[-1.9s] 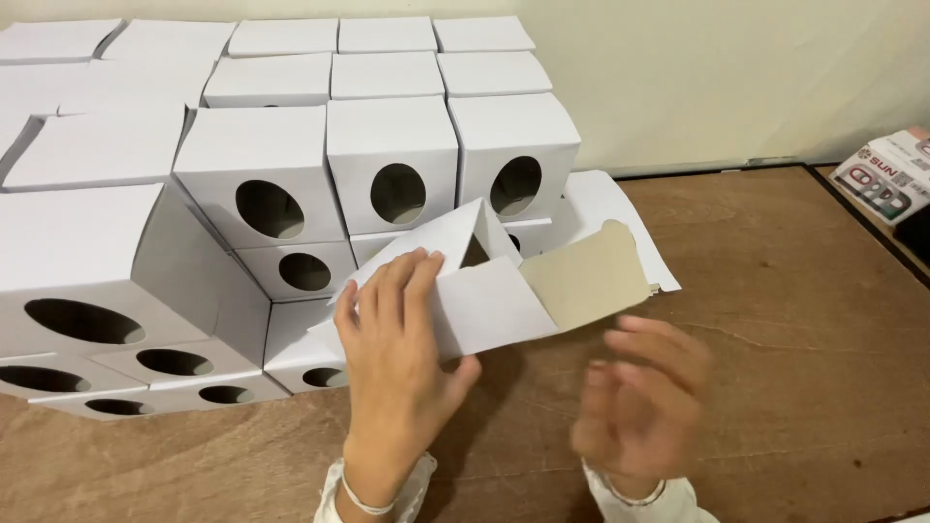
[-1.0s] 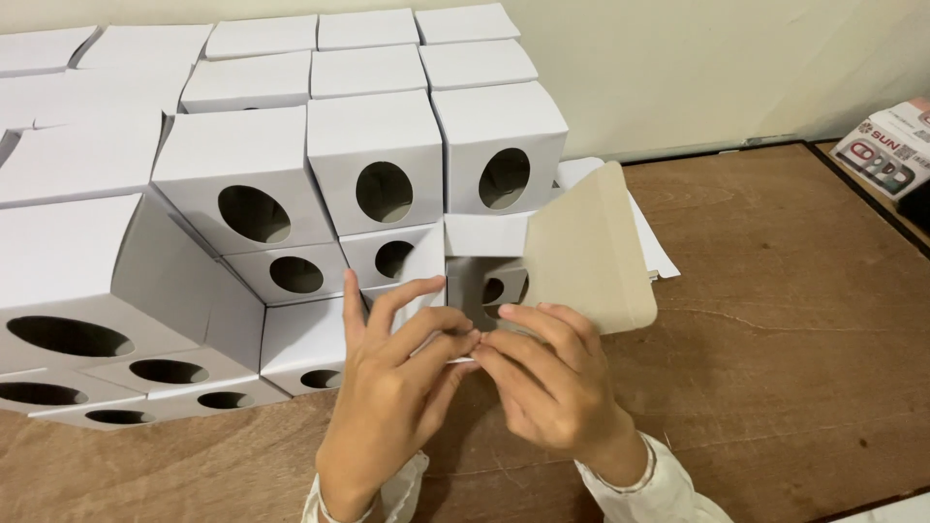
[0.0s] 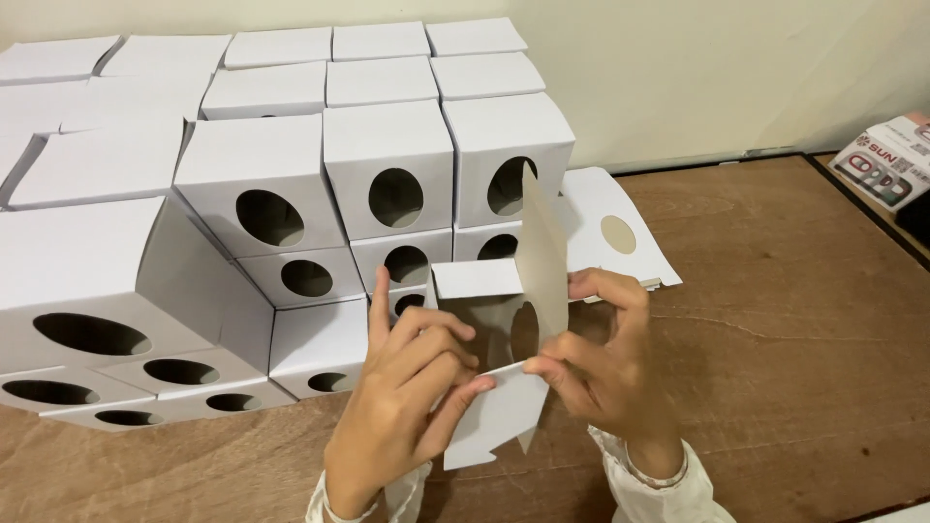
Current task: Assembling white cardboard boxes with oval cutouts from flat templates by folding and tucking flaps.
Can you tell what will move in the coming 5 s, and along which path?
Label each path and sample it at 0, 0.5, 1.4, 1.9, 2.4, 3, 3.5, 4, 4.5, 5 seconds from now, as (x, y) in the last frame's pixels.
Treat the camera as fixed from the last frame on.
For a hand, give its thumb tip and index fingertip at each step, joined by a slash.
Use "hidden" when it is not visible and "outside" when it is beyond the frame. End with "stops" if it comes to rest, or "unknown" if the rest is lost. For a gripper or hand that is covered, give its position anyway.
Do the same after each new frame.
white cardboard box with oval cutout: (487, 341) (524, 342) (518, 374) (538, 397) (487, 343) (493, 384) (505, 407) (522, 406) (534, 372) (524, 361)
left hand: (494, 379)/(465, 387) (527, 414)/(515, 413) (525, 358)/(504, 298) (509, 363)/(483, 317) (521, 370)/(496, 360) (502, 373)/(498, 365) (494, 374)/(493, 372) (522, 362)/(470, 384) (546, 398)/(489, 278) (501, 409)/(511, 297)
right hand: (535, 361)/(551, 360) (629, 391)/(689, 305) (554, 351)/(575, 320) (545, 345)/(545, 326) (536, 364)/(532, 339) (526, 360)/(518, 359) (527, 367)/(520, 360) (539, 344)/(554, 351) (673, 277)/(643, 297) (635, 397)/(631, 348)

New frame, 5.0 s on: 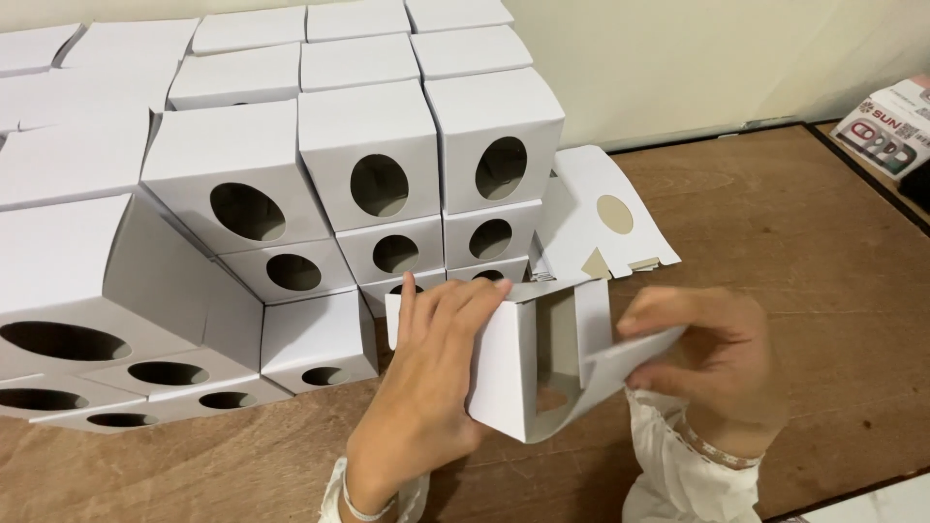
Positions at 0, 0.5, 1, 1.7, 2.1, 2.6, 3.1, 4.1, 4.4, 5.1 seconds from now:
white cardboard box with oval cutout: (516, 352) (526, 351) (524, 347) (524, 313) (531, 305) (499, 308) (510, 307) (535, 345) (527, 351) (566, 308)
left hand: (495, 400)/(500, 285) (475, 403)/(509, 300) (488, 394)/(515, 297) (528, 399)/(515, 342) (543, 394)/(508, 316) (491, 414)/(488, 364) (503, 397)/(495, 373) (528, 375)/(510, 343) (519, 363)/(510, 349) (480, 431)/(488, 284)
right hand: (631, 385)/(626, 335) (622, 340)/(607, 306) (590, 319)/(579, 285) (644, 281)/(567, 246) (616, 291)/(585, 267) (616, 314)/(564, 265) (607, 317)/(591, 289) (574, 353)/(561, 325) (557, 347)/(544, 334) (703, 229)/(634, 196)

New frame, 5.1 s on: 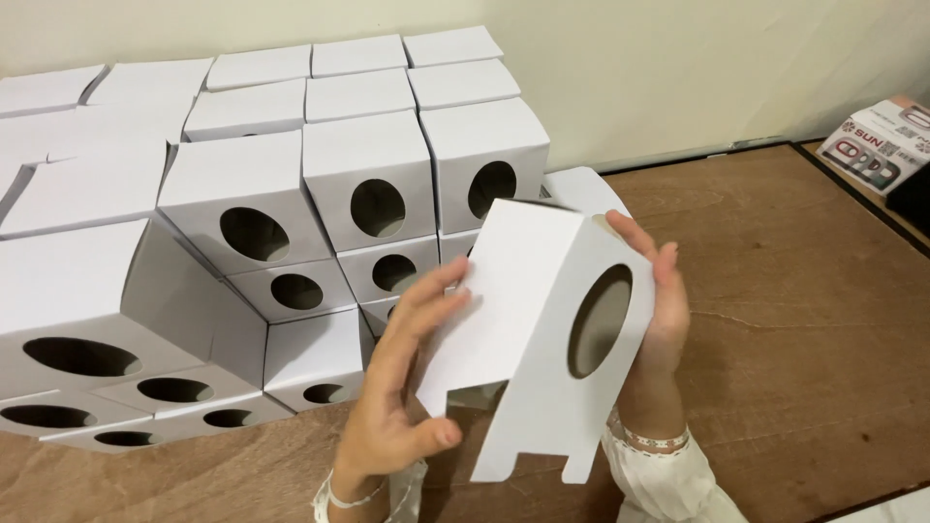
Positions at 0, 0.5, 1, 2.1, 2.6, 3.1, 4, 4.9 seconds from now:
white cardboard box with oval cutout: (545, 320) (500, 339) (483, 320) (477, 341) (498, 348) (500, 306) (496, 343) (493, 347)
left hand: (458, 431)/(469, 298) (446, 355)/(416, 368) (403, 344)/(389, 365) (401, 319)/(394, 366) (494, 397)/(449, 364) (482, 366)/(470, 369) (482, 357)/(476, 362) (463, 361)/(450, 381)
right hand: (673, 245)/(611, 216) (579, 261)/(517, 234) (541, 320)/(537, 239) (517, 311)/(561, 352) (552, 292)/(593, 335) (564, 287)/(603, 320) (533, 394)/(541, 279) (517, 403)/(521, 294)

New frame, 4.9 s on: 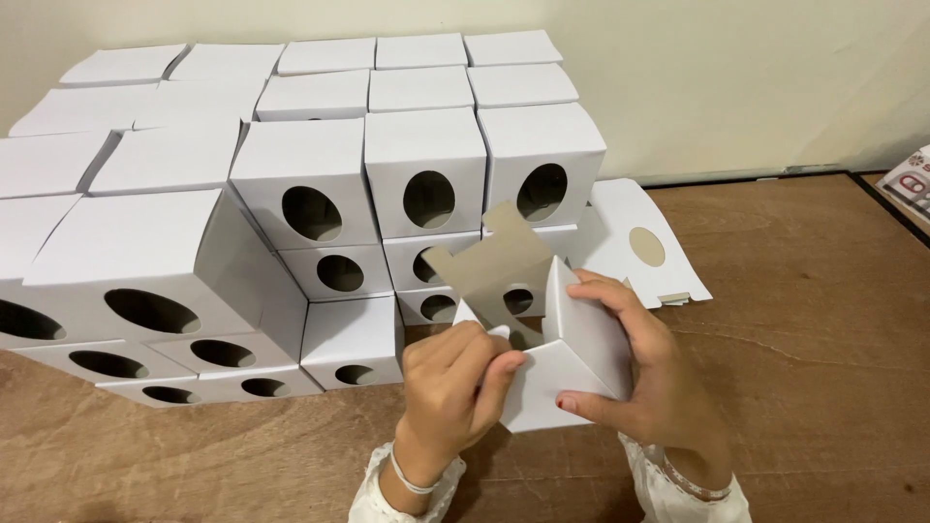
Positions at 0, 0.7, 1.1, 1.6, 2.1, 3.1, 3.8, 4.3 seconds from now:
white cardboard box with oval cutout: (541, 341) (563, 415) (557, 423) (530, 362) (543, 387) (561, 396) (566, 378) (545, 387)
left hand: (515, 350)/(496, 369) (468, 334)/(482, 313) (508, 383)/(515, 348) (548, 431)/(540, 390) (554, 433)/(545, 385) (555, 406)/(547, 365) (531, 358)/(557, 323) (522, 347)/(520, 342)
right hand: (557, 400)/(571, 293) (602, 467)/(583, 369) (631, 498)/(580, 361) (547, 430)/(533, 359) (554, 463)/(554, 394) (577, 409)/(558, 376) (588, 328)/(564, 321) (566, 337)/(535, 321)

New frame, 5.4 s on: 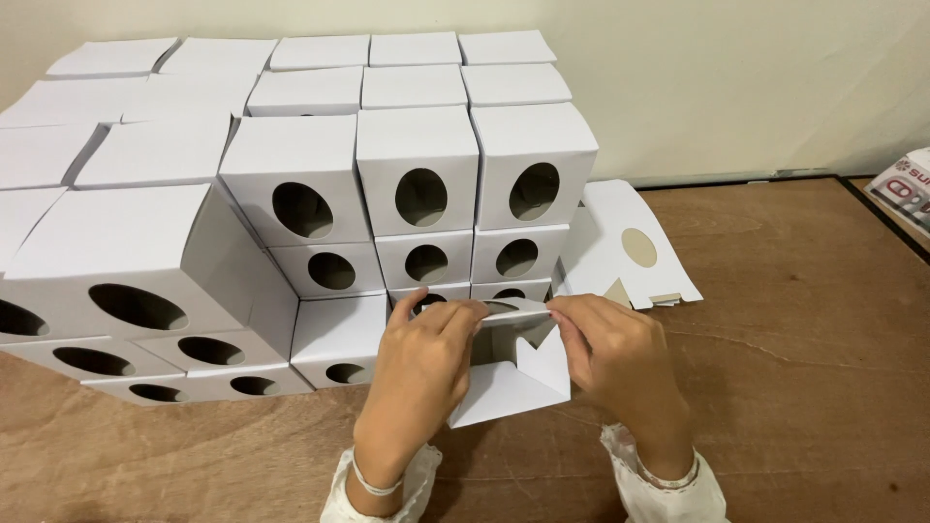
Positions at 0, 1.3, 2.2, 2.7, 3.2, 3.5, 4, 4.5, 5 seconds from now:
white cardboard box with oval cutout: (509, 356) (518, 298) (554, 296) (489, 283) (335, 309) (328, 304) (318, 306) stops
white cardboard box template with oval cutout: (623, 244) (623, 244) (623, 244) (623, 244) (623, 244) (623, 244) (623, 244) (630, 247) (648, 278)
left hand: (459, 327)/(481, 316) (495, 342)/(491, 324) (503, 365)/(494, 364) (489, 375)/(488, 358) (232, 350)/(224, 344) (259, 337)/(247, 334) (534, 330)/(527, 332) (626, 322)/(599, 289) (626, 297)/(618, 283)
right hand: (561, 313)/(553, 309) (522, 350)/(555, 297) (578, 378)/(609, 246) (507, 355)/(577, 249) (362, 354)/(393, 267) (350, 348)/(380, 278) (571, 281)/(589, 263) (610, 281)/(633, 269) (660, 270)/(662, 285)

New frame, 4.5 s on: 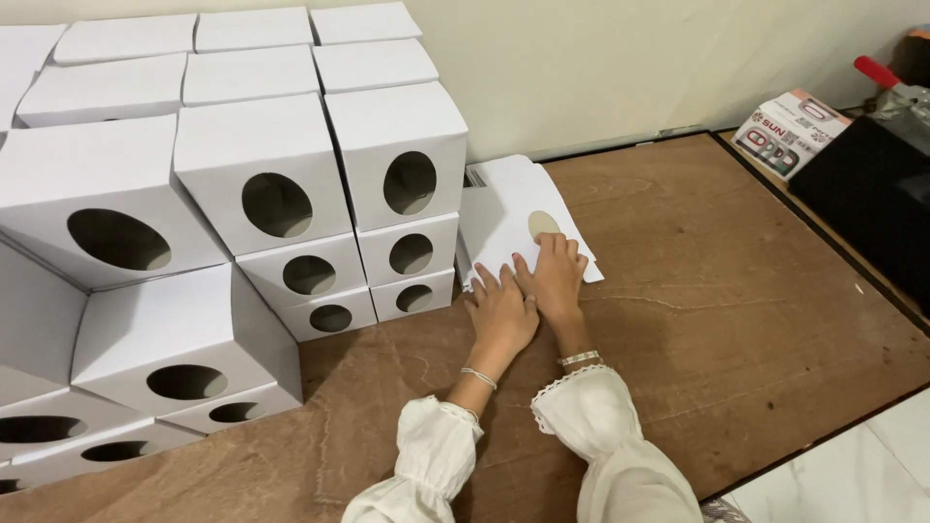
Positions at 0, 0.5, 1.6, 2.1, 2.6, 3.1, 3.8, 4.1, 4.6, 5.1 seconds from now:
white cardboard box template with oval cutout: (529, 222) (551, 250) (454, 330) (442, 344) (416, 306) (432, 320) (408, 325) (405, 317) (405, 309) (425, 318)
left hand: (530, 299)/(503, 270) (530, 274)/(522, 260) (225, 519)/(338, 292) (360, 436)/(344, 392) (253, 340)/(278, 374) (266, 378)/(269, 421) (443, 415)/(396, 280) (443, 407)/(381, 284) (434, 366)/(366, 280) (442, 365)/(430, 292)
right hand: (517, 258)/(537, 242) (561, 241)/(565, 255) (441, 484)/(463, 427) (455, 494)/(390, 414) (514, 268)/(545, 320) (564, 264)/(583, 326) (480, 381)/(502, 289) (468, 337)/(482, 336) (416, 374)/(452, 411) (438, 343)/(485, 391)

